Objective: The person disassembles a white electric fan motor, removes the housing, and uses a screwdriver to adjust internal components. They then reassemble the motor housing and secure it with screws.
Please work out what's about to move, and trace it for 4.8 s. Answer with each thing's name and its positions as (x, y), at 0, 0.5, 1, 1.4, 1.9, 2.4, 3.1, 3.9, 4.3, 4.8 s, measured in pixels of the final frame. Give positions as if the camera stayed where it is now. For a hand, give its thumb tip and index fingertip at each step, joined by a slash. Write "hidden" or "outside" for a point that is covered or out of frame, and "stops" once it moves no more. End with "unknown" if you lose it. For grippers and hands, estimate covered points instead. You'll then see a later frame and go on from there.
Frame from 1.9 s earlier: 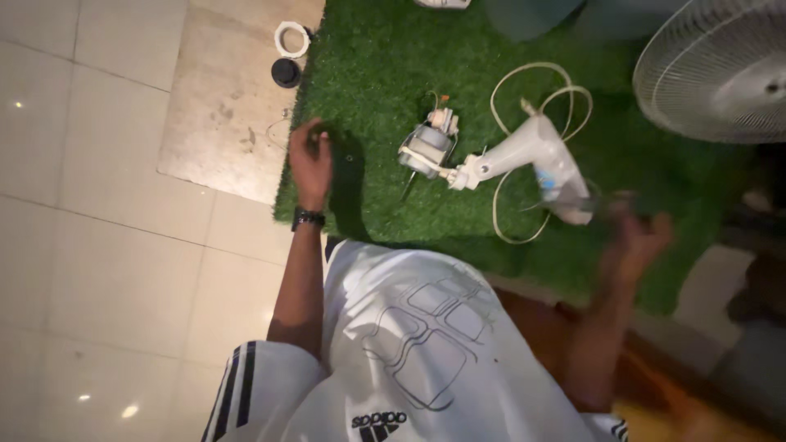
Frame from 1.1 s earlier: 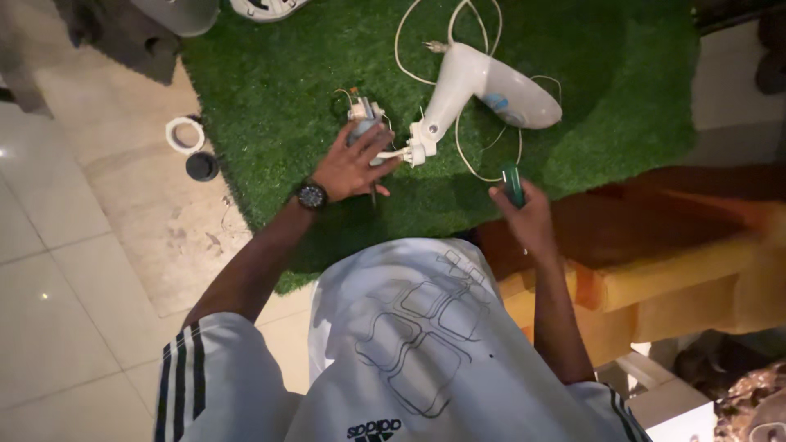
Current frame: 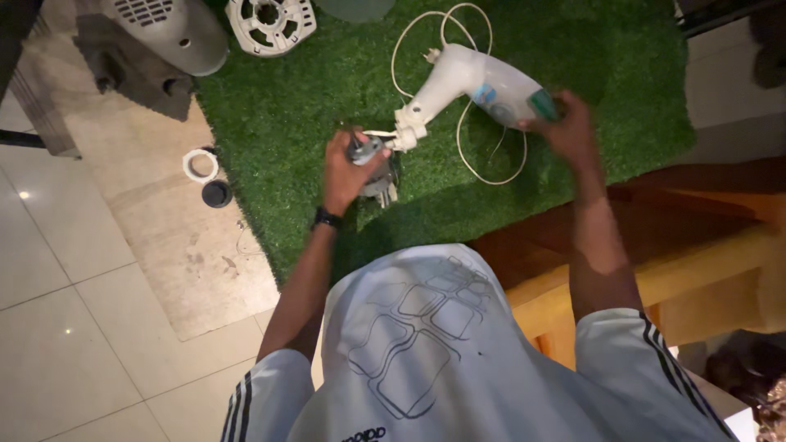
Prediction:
green-handled screwdriver: (549, 110) (547, 19) (510, 52) (479, 79) (469, 99) (462, 103) (445, 109) (431, 125) (432, 134) (479, 138)
metal fan motor: (372, 169) (367, 162) (360, 152) (356, 145) (355, 150) (354, 147) (357, 149) stops
white plastic fan stand with cord: (473, 76) (490, 83) (450, 47) (444, 43) (436, 49) (435, 47) (429, 41) (430, 29) (435, 34) (454, 40)
left hand: (384, 155)/(363, 145) (367, 142)/(333, 124) (398, 125)/(382, 85) (403, 128)/(379, 81) (401, 128)/(376, 85) (402, 125)/(378, 86) (403, 126)/(380, 86) (404, 134)/(381, 96) (405, 135)/(384, 96) (400, 131)/(395, 102)
right hand: (521, 125)/(542, 99) (503, 61)/(523, 38) outside (475, 86)/(499, 73) (467, 102)/(490, 94) (457, 107)/(479, 99) (440, 110)/(459, 101) (425, 128)/(442, 118) (427, 137)/(441, 126) (463, 136)/(470, 125)

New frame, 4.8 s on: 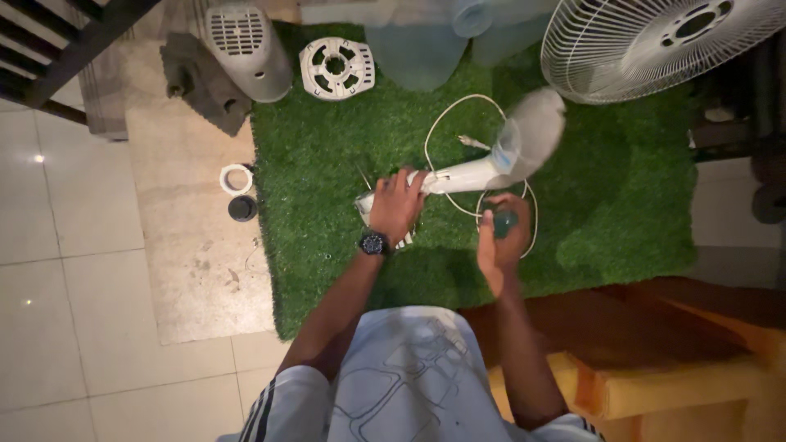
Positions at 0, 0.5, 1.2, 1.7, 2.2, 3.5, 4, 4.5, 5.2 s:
green-handled screwdriver: (500, 220) (476, 194) (457, 160) (447, 139) (430, 170) (467, 164) (474, 176) (475, 200) (428, 230)
white plastic fan stand with cord: (510, 160) (518, 175) (514, 180) (524, 190) (519, 193) (513, 170) (506, 175) (506, 182) (499, 194)
small silver bolt: hidden hidden hidden hidden hidden hidden (389, 182) (311, 224) hidden
left hand: (424, 195)/(424, 170) (416, 208)/(423, 186) (415, 210)/(421, 189) (415, 211)/(419, 192) (412, 191)/(398, 174) (416, 193)/(411, 187) (388, 190)/(387, 184) (315, 229)/(315, 224) (335, 245)/(316, 237)
right hand: (485, 215)/(493, 207) (462, 194)/(470, 177) (425, 176)/(434, 163) (430, 154)/(438, 147) (409, 183)/(421, 181) (460, 179)/(465, 151) (467, 183)/(466, 157) (455, 199)/(456, 183) (412, 237)/(408, 224)

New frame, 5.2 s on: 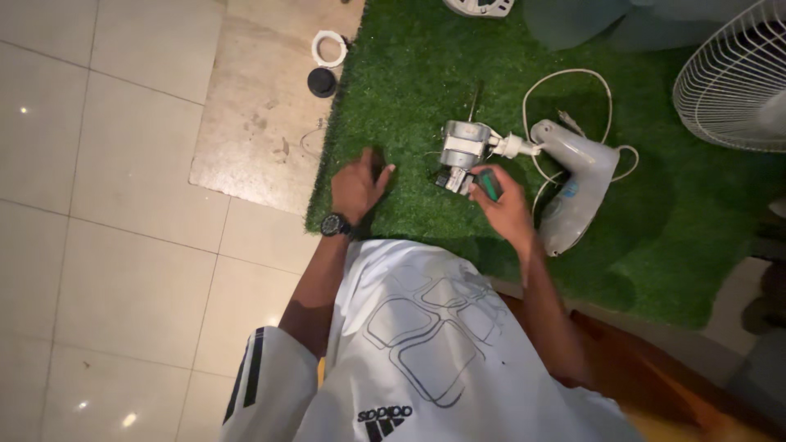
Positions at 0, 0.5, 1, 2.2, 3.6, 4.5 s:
green-handled screwdriver: (490, 188) (483, 191) (472, 195) (471, 202) (418, 226) (418, 226)
small silver bolt: hidden hidden hidden (302, 95) (399, 162) (429, 187)
small metal nut: hidden hidden hidden hidden (413, 168) (454, 196)
left hand: (387, 168)/(371, 154) (377, 153)/(364, 146) (318, 110)/(307, 105) (307, 97)/(300, 87) (402, 170)/(400, 148) (432, 193)/(439, 183)
right hand: (470, 189)/(472, 174) (466, 192)/(467, 179) (458, 196)/(457, 182) (460, 204)/(458, 189) (415, 181)/(419, 160) (457, 203)/(459, 184)

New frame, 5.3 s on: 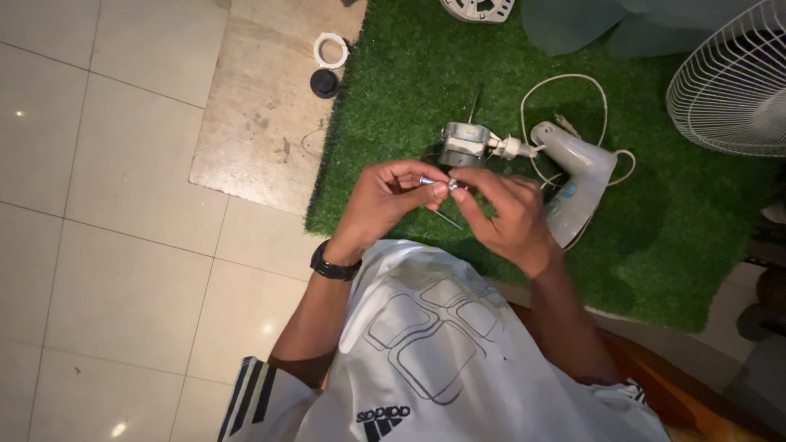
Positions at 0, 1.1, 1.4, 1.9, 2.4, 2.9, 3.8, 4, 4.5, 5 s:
green-handled screwdriver: (442, 216) (442, 216) (442, 216) (442, 216) (442, 216) (442, 216) (442, 216) (442, 216) (442, 216) (422, 201)
small silver bolt: (436, 183) (434, 187) (434, 186) (435, 188) (435, 191) (418, 167) (310, 100) stops
small metal nut: (453, 184) (453, 189) (452, 190) (453, 192) (452, 194) (433, 170) hidden hidden hidden hidden
left hand: (440, 189)/(446, 179) (438, 189)/(444, 185) (437, 189)/(443, 182) (439, 190)/(446, 186) (438, 192)/(446, 188) (418, 171)/(425, 163) (313, 104)/(309, 95) (315, 107)/(311, 98) (317, 109)/(300, 83) (351, 122)/(343, 110)
right hand: (453, 194)/(457, 175) (448, 206)/(464, 195) (447, 205)/(459, 190) (449, 205)/(461, 188) (450, 204)/(462, 196) (453, 200)/(466, 186) (461, 202)/(466, 198) (461, 201)/(466, 195) (454, 208)/(457, 204) (415, 221)/(404, 195)

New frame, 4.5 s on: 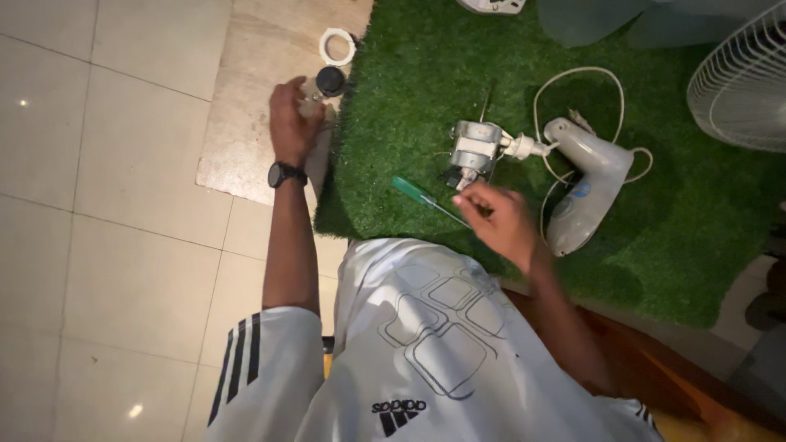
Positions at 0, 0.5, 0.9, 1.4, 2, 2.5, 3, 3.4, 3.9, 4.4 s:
green-handled screwdriver: (425, 199) (408, 199) (474, 199) (647, 191) (598, 199) (594, 196) (559, 203) (555, 195) (522, 198) (516, 201)
metal fan motor: (475, 147) (475, 147) (475, 147) (479, 144) (479, 141) (480, 134) (485, 125) stops
left hand: (319, 107)/(302, 81) (352, 120)/(344, 109) (406, 150)/(409, 147) (457, 164)/(459, 188) (458, 155)/(469, 171) (461, 154)/(468, 171) (462, 144)/(461, 160) (465, 145)/(460, 159) (459, 139)/(456, 157) (458, 136)/(454, 154)
right hand: (457, 206)/(460, 202) (420, 218)/(408, 191) (464, 214)/(474, 191) (648, 164)/(641, 180) (617, 187)/(585, 188) (587, 184)/(577, 182) (557, 198)/(560, 199) (564, 211)/(563, 200) (518, 211)/(523, 204) (512, 210)/(518, 205)

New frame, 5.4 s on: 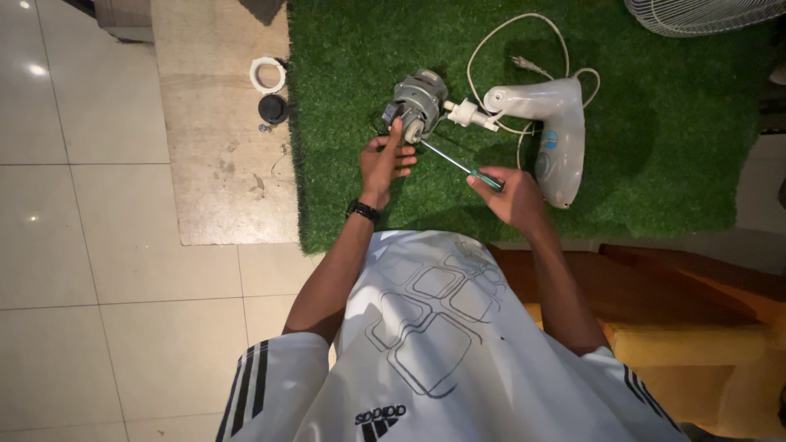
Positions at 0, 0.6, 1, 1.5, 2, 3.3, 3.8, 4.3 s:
green-handled screwdriver: (472, 173) (471, 173) (471, 172) (471, 173) (460, 182) (445, 179) stops
right hand: (471, 183)/(479, 175) (470, 182)/(479, 174) (469, 182)/(480, 172) (469, 182)/(479, 173) (466, 189)/(461, 187) (449, 186)/(444, 192) (441, 190)/(444, 198) (443, 192)/(449, 175)

